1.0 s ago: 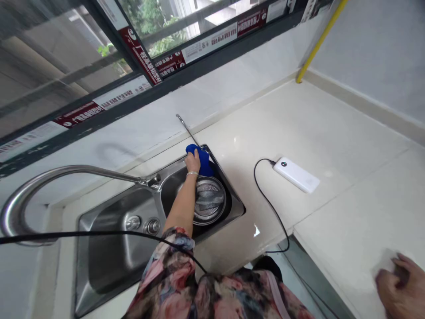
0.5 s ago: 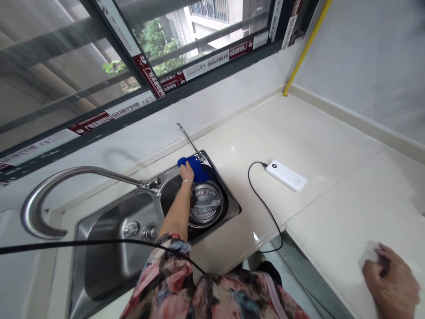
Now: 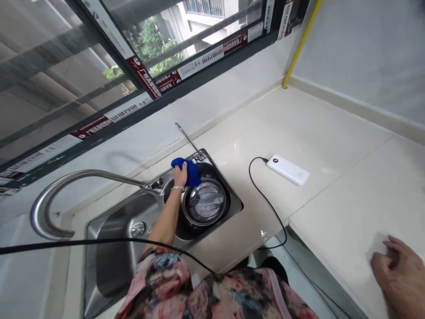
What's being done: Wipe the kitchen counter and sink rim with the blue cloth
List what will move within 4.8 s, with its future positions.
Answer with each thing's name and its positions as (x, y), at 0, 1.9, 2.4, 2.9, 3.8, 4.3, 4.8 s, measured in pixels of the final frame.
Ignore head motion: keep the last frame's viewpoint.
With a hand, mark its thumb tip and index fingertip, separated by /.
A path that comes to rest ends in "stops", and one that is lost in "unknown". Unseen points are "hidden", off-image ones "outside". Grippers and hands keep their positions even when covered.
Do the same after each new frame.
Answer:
blue cloth: (188, 170) (200, 166) (200, 165) (200, 163) (201, 162) (202, 162) (198, 185)
left hand: (183, 162)/(184, 167) (197, 158)/(195, 159) unknown

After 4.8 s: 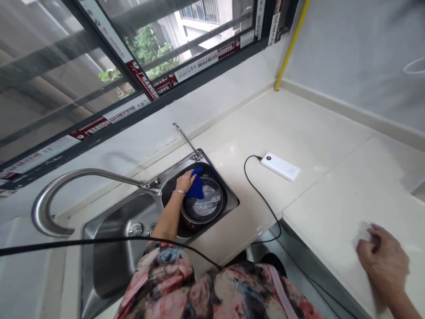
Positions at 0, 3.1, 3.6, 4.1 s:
blue cloth: (195, 184) (193, 158) (191, 156) (194, 161)
left hand: (195, 175)/(195, 170) (197, 156)/(191, 151) (194, 155)/(190, 154) (189, 154)/(187, 154)

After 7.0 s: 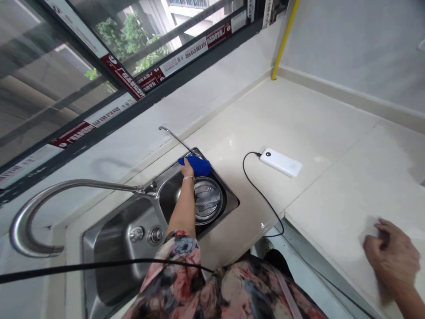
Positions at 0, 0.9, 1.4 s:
left hand: (191, 155)/(190, 159) (195, 159)/(188, 156) (194, 163)/(190, 156)

